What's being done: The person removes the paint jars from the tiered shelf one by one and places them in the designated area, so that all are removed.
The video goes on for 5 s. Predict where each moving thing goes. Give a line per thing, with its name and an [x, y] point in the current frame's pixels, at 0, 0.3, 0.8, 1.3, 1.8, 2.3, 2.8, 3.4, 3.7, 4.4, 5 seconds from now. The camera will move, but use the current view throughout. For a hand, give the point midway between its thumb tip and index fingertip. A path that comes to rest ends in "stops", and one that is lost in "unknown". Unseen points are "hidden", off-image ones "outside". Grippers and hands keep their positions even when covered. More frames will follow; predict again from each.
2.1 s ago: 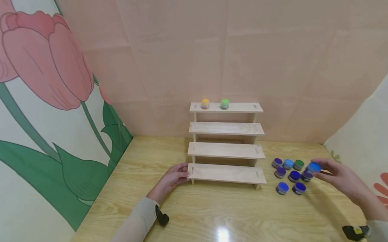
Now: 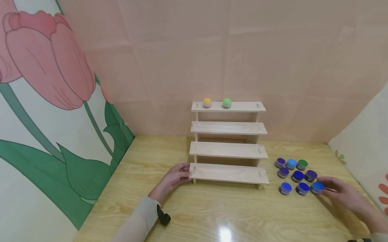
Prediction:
lime green paint jar: [227, 103] [227, 103] [227, 103] [227, 103] [227, 103] [227, 103] [227, 103] [226, 103] [227, 103] [242, 109] [264, 127]
right hand: [326, 186] [326, 169] [301, 133] [279, 117] [265, 107] [252, 102] [240, 100] [233, 102] [233, 102] [248, 107] [270, 126]

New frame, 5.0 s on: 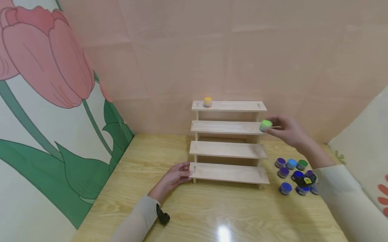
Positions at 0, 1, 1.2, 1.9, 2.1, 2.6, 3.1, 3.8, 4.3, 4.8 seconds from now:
lime green paint jar: [266, 126] [289, 162] [291, 167] [295, 183] [296, 187] [295, 196] [290, 203] [290, 204] stops
right hand: [271, 126] [297, 161] [299, 167] [305, 183] [305, 187] [303, 195] [297, 201] [296, 204] [296, 188] [277, 143]

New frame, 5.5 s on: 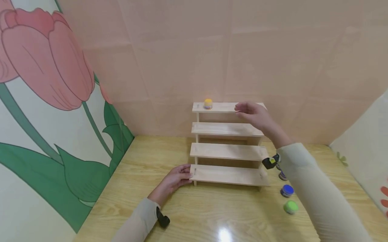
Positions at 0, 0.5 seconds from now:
right hand: [243, 111] [230, 101]

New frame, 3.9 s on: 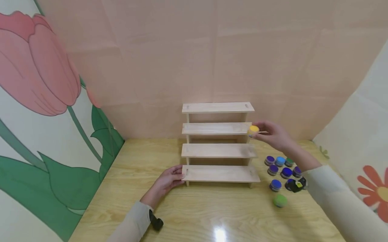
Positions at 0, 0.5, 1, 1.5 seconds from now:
yellow paint jar: [253, 131] [277, 153] [295, 177] [301, 191]
right hand: [260, 131] [284, 153] [303, 176] [310, 191]

